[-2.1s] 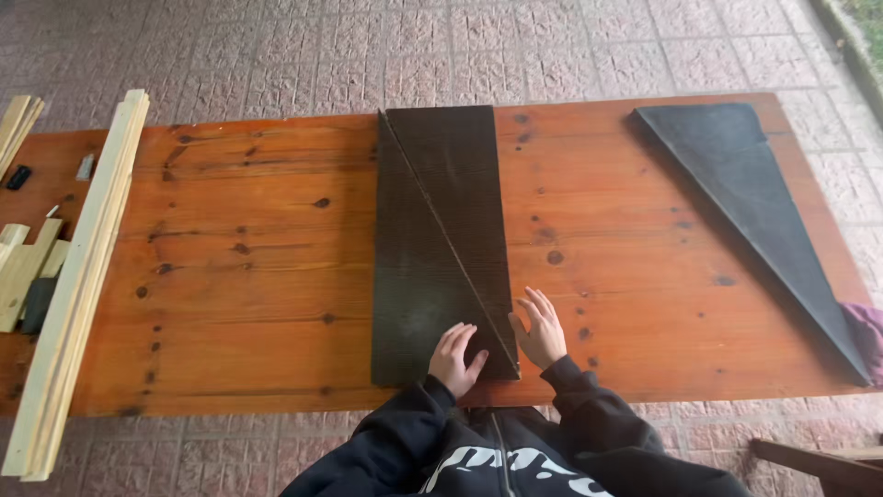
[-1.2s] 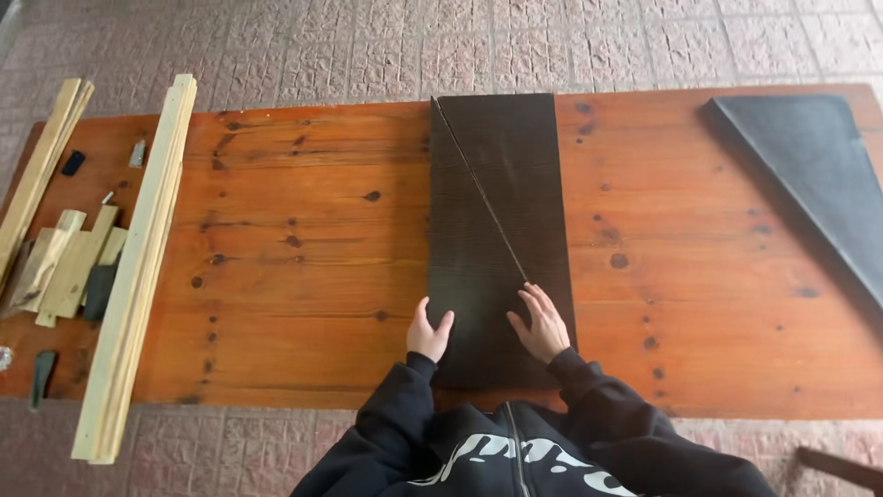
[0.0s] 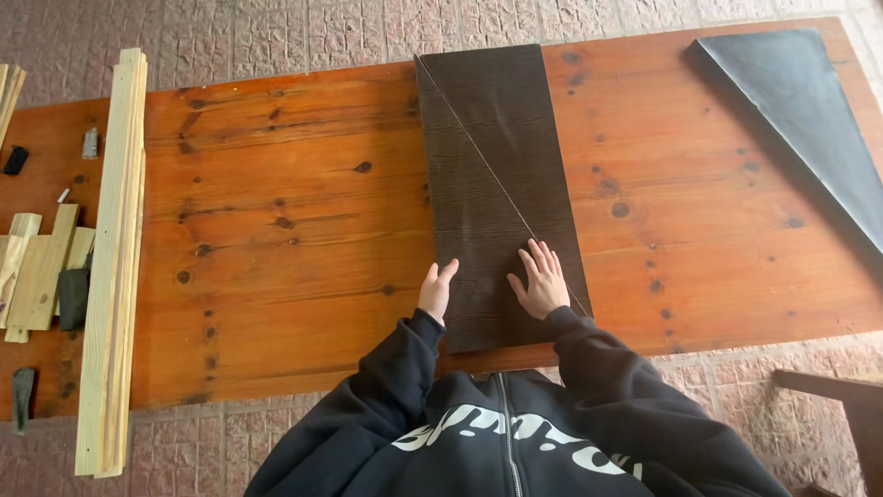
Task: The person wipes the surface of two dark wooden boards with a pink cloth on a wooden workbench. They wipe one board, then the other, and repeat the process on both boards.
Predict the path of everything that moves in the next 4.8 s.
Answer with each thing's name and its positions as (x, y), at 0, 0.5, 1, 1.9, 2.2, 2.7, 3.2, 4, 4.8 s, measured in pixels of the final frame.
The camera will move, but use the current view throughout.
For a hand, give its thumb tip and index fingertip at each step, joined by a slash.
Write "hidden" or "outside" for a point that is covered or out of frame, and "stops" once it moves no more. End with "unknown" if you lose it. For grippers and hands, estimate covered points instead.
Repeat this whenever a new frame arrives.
dark triangular wooden board: (480, 244) (474, 235) (494, 252) (505, 240) (504, 241) (507, 246) (535, 233) (714, 275) (777, 234)
left hand: (458, 255)/(438, 263) (433, 244)/(436, 253) (462, 258)/(446, 272) (472, 249)/(458, 260) (472, 249)/(459, 258) (465, 250)/(461, 259) (472, 243)/(471, 255) (628, 288)/(611, 292) (701, 250)/(681, 263)
right hand: (505, 274)/(518, 246) (506, 261)/(514, 235) (512, 284)/(525, 259) (522, 271)/(535, 247) (522, 269)/(535, 247) (531, 263)/(542, 244) (551, 271)/(559, 252) (719, 330)/(734, 301) (782, 295)/(795, 265)

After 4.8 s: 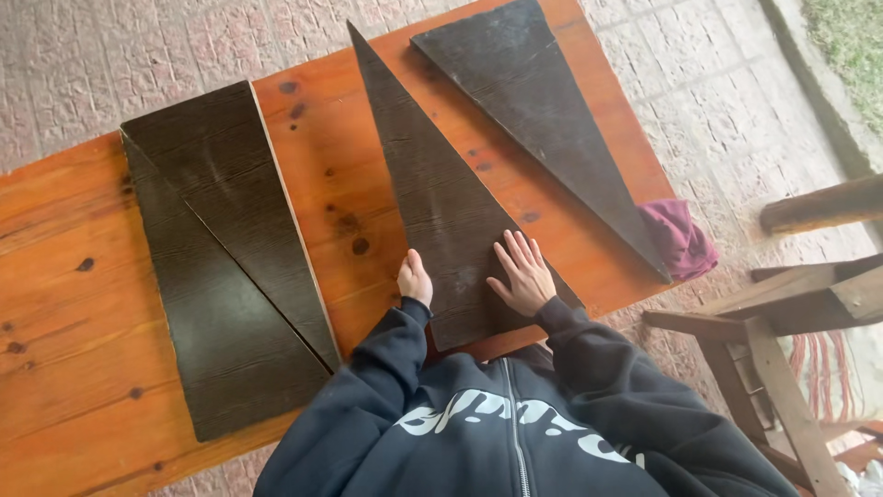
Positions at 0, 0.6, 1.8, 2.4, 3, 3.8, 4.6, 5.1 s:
dark triangular wooden board: (450, 226) (536, 218) (601, 192) (608, 195) (605, 190) (590, 189) stops
left hand: (411, 247)/(415, 255) (463, 238)/(463, 249) (506, 222)/(502, 233) (516, 229)/(513, 242) (517, 227)/(514, 240) (527, 220)/(508, 242) (521, 233)/(512, 248) (592, 250)/(586, 256)
right hand: (484, 281)/(492, 246) (539, 268)/(545, 233) (589, 257)/(583, 224) (606, 245)/(607, 214) (613, 236)/(618, 201) (608, 229)/(613, 193) (603, 232)/(606, 198) (601, 226)/(600, 201)

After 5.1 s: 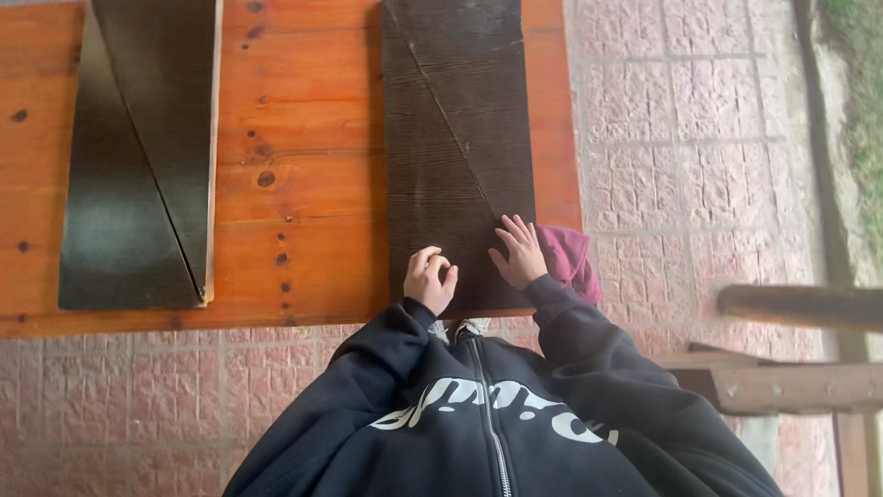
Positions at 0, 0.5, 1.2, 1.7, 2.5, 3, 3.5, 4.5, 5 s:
pink cloth: (568, 262) (568, 262) (566, 263) (581, 258) (545, 294) (548, 313) (531, 360) (548, 334) (521, 337)
left hand: (456, 262)/(447, 265) (483, 295)/(474, 291) (522, 308)/(524, 280) (541, 305)/(537, 279) (498, 325)/(483, 312) (480, 344)/(473, 337) (459, 375)/(458, 352) (479, 349)/(477, 327) (437, 333)/(431, 314)
right hand: (485, 247)/(493, 223) (503, 300)/(506, 285) (521, 281)/(548, 259) (534, 280)/(562, 251) (511, 315)/(508, 283) (519, 309)/(511, 293) (494, 350)/(494, 333) (506, 330)/(503, 313) (488, 325)/(481, 311)

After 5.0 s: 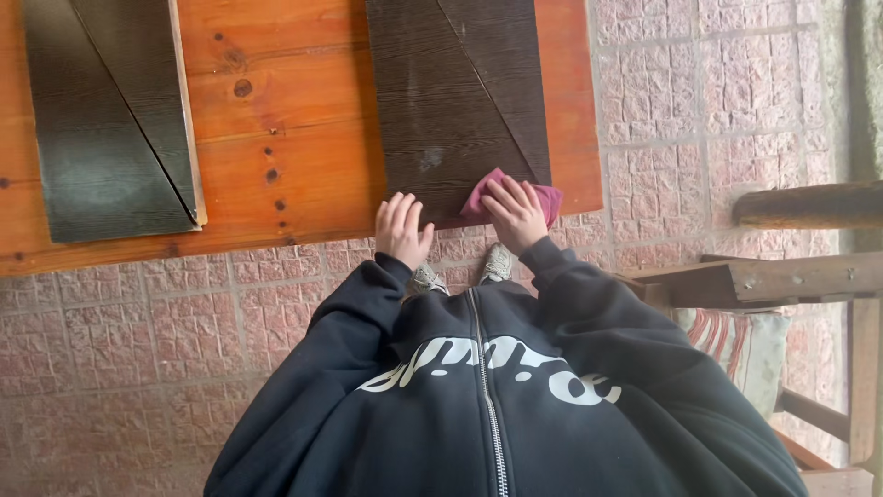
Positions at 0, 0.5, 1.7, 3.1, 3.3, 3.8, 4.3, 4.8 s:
pink cloth: (509, 199) (471, 213) (430, 211) (431, 203) (434, 209) (420, 189) (434, 182) (449, 195)
left hand: (434, 224)/(424, 203) (419, 238)/(386, 198) (400, 241)/(378, 217) (412, 243)/(384, 195) (409, 233)/(383, 188) (405, 234)/(379, 194) (404, 237)/(392, 205) (405, 232)/(395, 201)
right hand: (486, 210)/(476, 193) (447, 226)/(434, 209) (410, 228)/(393, 213) (410, 218)/(396, 200) (412, 224)/(395, 206) (398, 198)/(383, 182) (409, 195)/(395, 179) (424, 205)/(411, 187)

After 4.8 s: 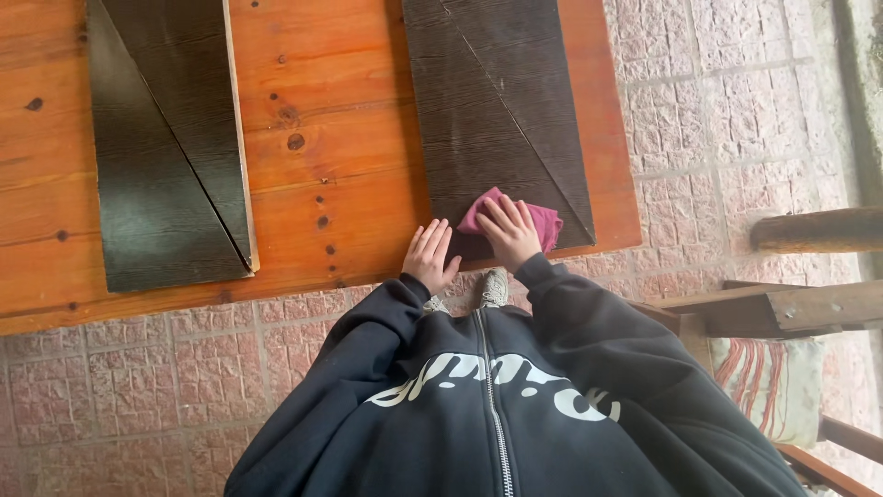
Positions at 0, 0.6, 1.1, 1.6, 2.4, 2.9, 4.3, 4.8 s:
pink cloth: (509, 218) (513, 217) (515, 188) (525, 194) (536, 192) (517, 181) (470, 168) (480, 166)
left hand: (465, 256)/(455, 225) (481, 252)/(464, 221) (476, 250)/(460, 219) (480, 239)/(467, 207) (494, 218)/(481, 209) (495, 231)/(488, 223) (439, 230)/(442, 204) (448, 228)/(448, 201)
right hand: (482, 228)/(472, 211) (485, 224)/(477, 207) (486, 199)/(477, 183) (496, 209)/(485, 192) (511, 212)/(496, 196) (492, 203)/(480, 185) (440, 181)/(431, 161) (458, 189)/(441, 171)

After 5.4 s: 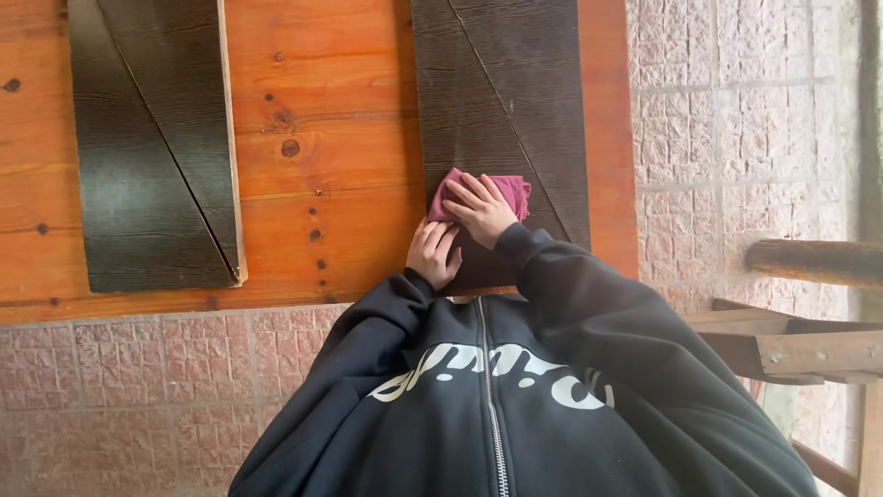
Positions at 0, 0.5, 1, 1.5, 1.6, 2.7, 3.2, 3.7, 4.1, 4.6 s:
pink cloth: (479, 196) (466, 181) (500, 184) (503, 192) (516, 191) (503, 173) (513, 174) (507, 183) (502, 163) (496, 167)
left hand: (463, 246)/(462, 223) (461, 249)/(460, 227) (462, 249)/(461, 228) (461, 246)/(461, 225) (460, 243)/(460, 222) (473, 237)/(463, 205) (473, 240)/(464, 205) (474, 233)/(465, 197) (469, 237)/(457, 201) (466, 227)/(456, 192)
right hand: (453, 213)/(439, 198) (438, 198)/(426, 179) (470, 200)/(458, 183) (476, 209)/(462, 190) (488, 207)/(473, 189) (472, 185)/(464, 165) (482, 177)/(477, 156) (477, 190)/(471, 168) (470, 168)/(465, 146) (464, 173)/(457, 151)

